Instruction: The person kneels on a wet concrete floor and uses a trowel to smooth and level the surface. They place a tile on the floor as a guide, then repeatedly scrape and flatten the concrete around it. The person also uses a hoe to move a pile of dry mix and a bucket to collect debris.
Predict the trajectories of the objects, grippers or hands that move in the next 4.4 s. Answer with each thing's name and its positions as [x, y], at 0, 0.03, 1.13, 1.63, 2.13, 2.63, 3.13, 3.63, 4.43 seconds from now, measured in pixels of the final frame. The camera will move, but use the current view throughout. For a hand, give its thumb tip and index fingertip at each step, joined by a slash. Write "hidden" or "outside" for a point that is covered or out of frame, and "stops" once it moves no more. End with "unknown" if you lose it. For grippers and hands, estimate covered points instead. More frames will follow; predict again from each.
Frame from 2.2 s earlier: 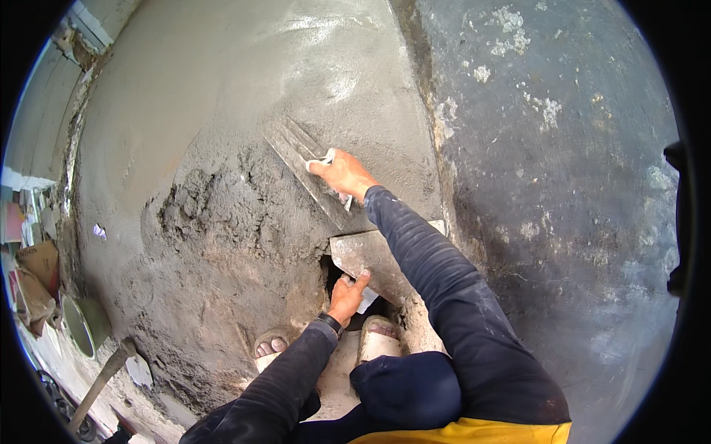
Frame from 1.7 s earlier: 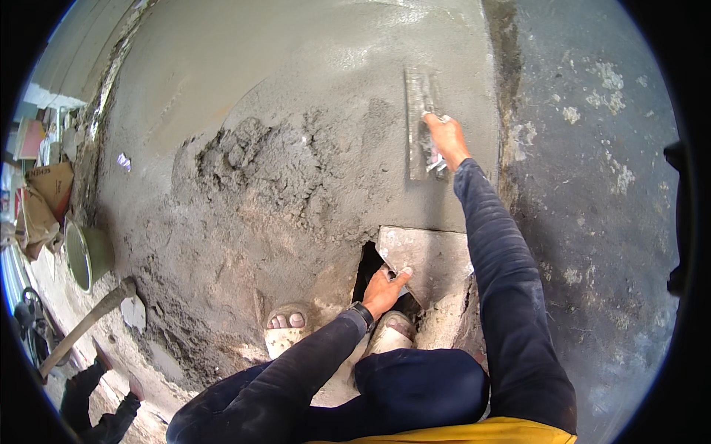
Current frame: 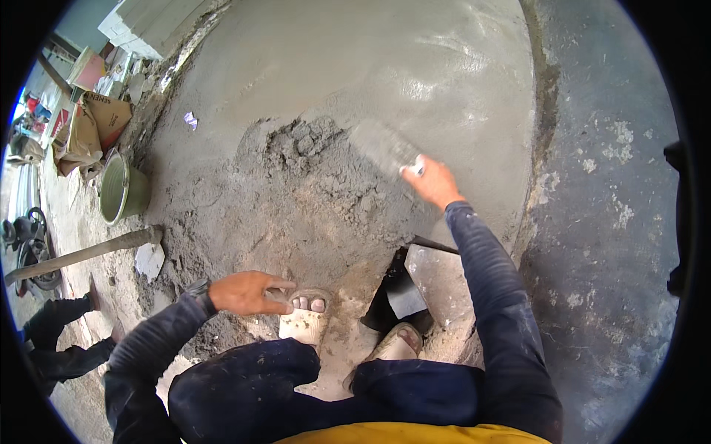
metal finishing trowel: [398, 161] [403, 160] [496, 259] [491, 224] [440, 280] [369, 269] [370, 268] [394, 233] [457, 201]
left hand: [297, 311]/[296, 281] [285, 313]/[286, 283] [426, 258]/[419, 254] [420, 254]/[412, 253] [386, 237]/[389, 226] [315, 243]/[321, 228] [293, 242]/[296, 226] [286, 262]/[287, 251] [283, 302]/[283, 293]
right hand: [407, 174]/[422, 164] [409, 164]/[424, 156] [501, 275]/[498, 280] [493, 229]/[491, 234] [441, 302]/[435, 303] [371, 282]/[371, 289] [368, 284]/[374, 286] [405, 266]/[412, 258] [460, 215]/[474, 210]

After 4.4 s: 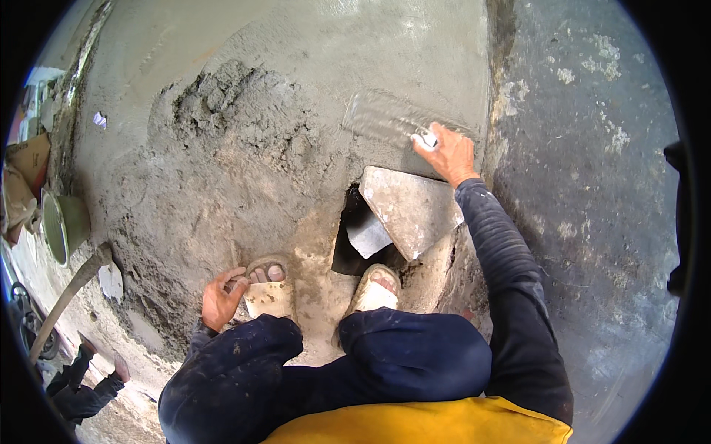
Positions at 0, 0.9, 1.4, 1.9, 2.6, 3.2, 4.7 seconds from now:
metal finishing trowel: [409, 124] [434, 87] [468, 122] [342, 98] [401, 84] [386, 75] hidden
left hand: [244, 283]/[241, 272] [239, 275]/[235, 264] [227, 277]/[224, 266] [239, 263]/[237, 252] [214, 277]/[211, 268] [226, 274]/[222, 262] [250, 286]/[248, 254]
right hand: [415, 141]/[431, 132] [436, 98]/[457, 98] [469, 117]/[476, 130] [346, 99]/[363, 104] [399, 76]/[406, 89] [381, 64]/[389, 73] [426, 295]/[430, 299]

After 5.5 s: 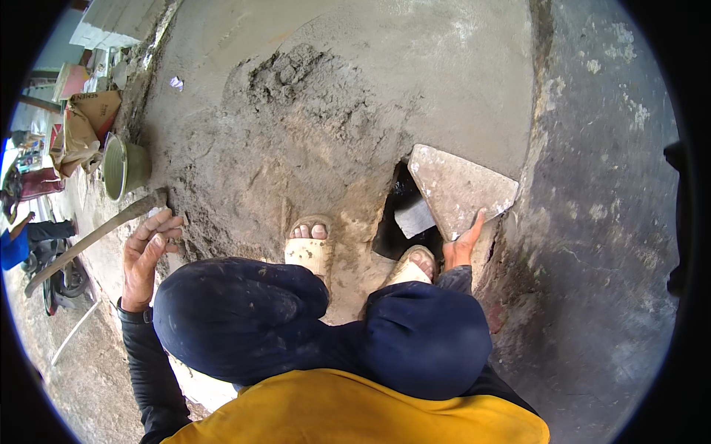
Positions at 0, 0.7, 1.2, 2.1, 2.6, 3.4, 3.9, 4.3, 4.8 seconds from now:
broken triangular stone tile: [460, 190] [456, 204] [433, 227] [429, 423] outside outside [100, 317] [79, 280] [67, 255]
left hand: [160, 238]/[168, 213] [175, 226]/[182, 202] [224, 234]/[236, 213] [267, 436]/[257, 379] outside [122, 434]/[128, 427] [107, 425]/[114, 425] [89, 389]/[98, 391] [47, 308]/[54, 308]
right hand: [482, 209]/[468, 201] [478, 219]/[466, 215] [434, 259]/[468, 258] [463, 438]/[574, 329] outside outside [111, 341]/[107, 325] [86, 305]/[85, 289] [70, 276]/[74, 272]

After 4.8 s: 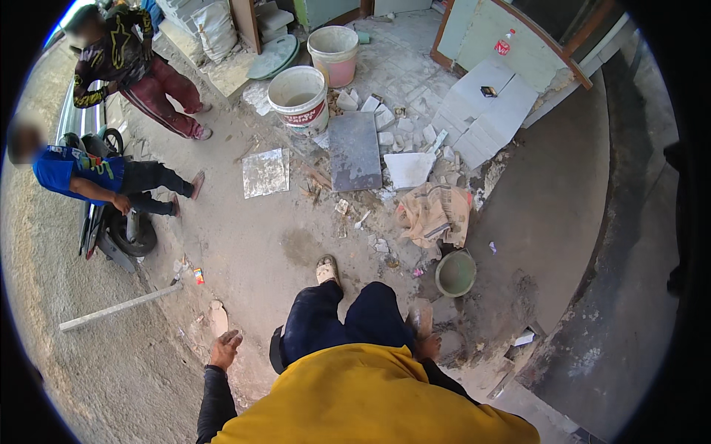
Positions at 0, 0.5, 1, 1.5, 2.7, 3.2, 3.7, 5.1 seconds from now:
broken triangular stone tile: [420, 319] [426, 199] [409, 133] [400, 135] [424, 147] stops
left hand: [240, 337]/[237, 334] [221, 256]/[219, 257] [253, 307]/[252, 310] [247, 285]/[247, 291] [245, 282]/[245, 281] [230, 248]/[234, 258] [196, 174]/[197, 181] [221, 42]/[220, 43]
right hand: [409, 335]/[433, 336] [417, 214]/[444, 209] [404, 136]/[423, 137] [397, 136]/[414, 136] [412, 291]/[413, 284] [354, 247]/[369, 249] [323, 128]/[342, 138] [278, 26]/[288, 37]

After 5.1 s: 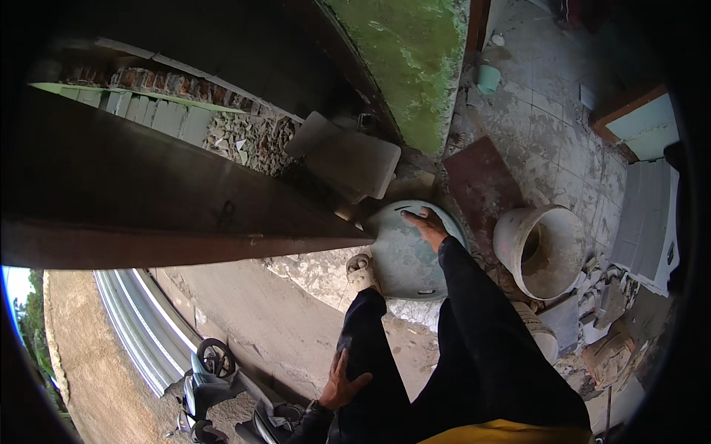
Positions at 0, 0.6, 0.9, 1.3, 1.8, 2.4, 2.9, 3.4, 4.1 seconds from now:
white lightweight concrete block: [353, 163] [360, 160] [411, 198] [542, 354] outside outside outside outside hidden
left hand: [370, 379]/[347, 351] [349, 359]/[334, 332] [364, 366]/[343, 337] [352, 358]/[340, 338] [355, 359]/[355, 344] [461, 404]/[459, 395] [574, 413]/[574, 406] unknown
right hand: [404, 214]/[421, 208] [358, 177]/[379, 187] [412, 221]/[437, 233] [548, 389]/[555, 374] outside outside outside outside unknown

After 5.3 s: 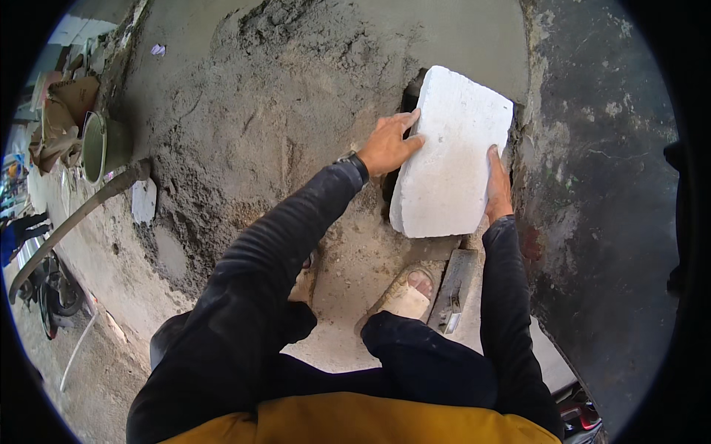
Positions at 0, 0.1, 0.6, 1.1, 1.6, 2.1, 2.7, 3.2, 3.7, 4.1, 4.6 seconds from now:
white lightweight concrete block: [450, 153] [449, 146] [441, 145] [439, 146] [442, 145] [438, 146] [429, 140] [417, 138] [419, 141] [435, 145] [434, 143]
left hand: [423, 141]/[411, 108] [419, 134]/[411, 107] [413, 141]/[404, 111] [404, 142]/[394, 130] [411, 191]/[384, 182] [400, 199]/[384, 188] [388, 196]/[391, 197] [375, 193]/[381, 198] [377, 198]/[383, 203] [389, 199]/[394, 206] [388, 196]/[393, 202]
right hand: [492, 148]/[476, 154] [491, 141]/[477, 144] [478, 141]/[470, 146] [472, 139]/[467, 149] [477, 134]/[471, 143] [471, 131]/[478, 138] [467, 128]/[466, 134] [481, 139]/[464, 142] [463, 120]/[460, 121] [465, 147]/[458, 143] [466, 169]/[450, 163]

